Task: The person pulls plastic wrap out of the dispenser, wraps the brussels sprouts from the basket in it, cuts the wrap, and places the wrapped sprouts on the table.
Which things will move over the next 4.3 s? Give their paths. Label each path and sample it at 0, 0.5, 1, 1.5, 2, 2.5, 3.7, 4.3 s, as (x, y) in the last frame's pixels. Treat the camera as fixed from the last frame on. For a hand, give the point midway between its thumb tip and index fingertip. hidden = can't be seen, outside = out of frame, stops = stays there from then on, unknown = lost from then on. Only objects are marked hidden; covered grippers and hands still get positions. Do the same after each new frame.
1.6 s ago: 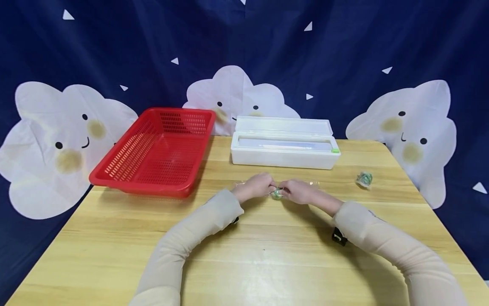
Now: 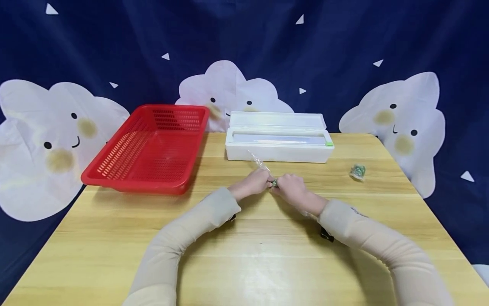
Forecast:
right hand: (275, 192) (277, 193) (286, 196) (282, 206) (278, 200) (275, 193) (277, 190) (276, 188)

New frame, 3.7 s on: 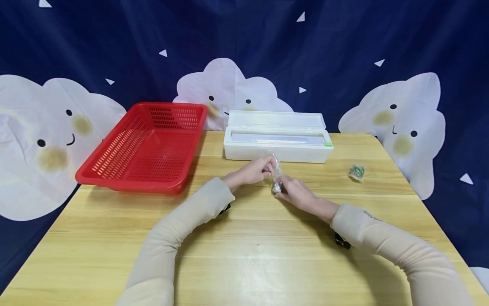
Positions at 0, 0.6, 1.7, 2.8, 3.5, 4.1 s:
left hand: (271, 172) (273, 178) (277, 176) (283, 180) (280, 172) (279, 176)
right hand: (276, 190) (275, 189) (274, 194) (280, 180) (276, 185) (278, 185)

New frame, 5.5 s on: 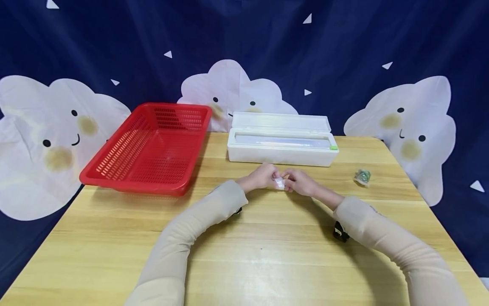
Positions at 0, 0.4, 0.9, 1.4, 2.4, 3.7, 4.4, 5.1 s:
brussels sprout in clear plastic wrap: (280, 183) (279, 182) (280, 184) (279, 184) (279, 186) (278, 191) (282, 194) (320, 197)
left hand: (278, 185) (278, 185) (276, 185) (276, 185) (279, 187) (274, 192) (278, 194) (257, 193)
right hand: (282, 181) (281, 183) (281, 188) (280, 190) (279, 189) (277, 191) (283, 196) (320, 198)

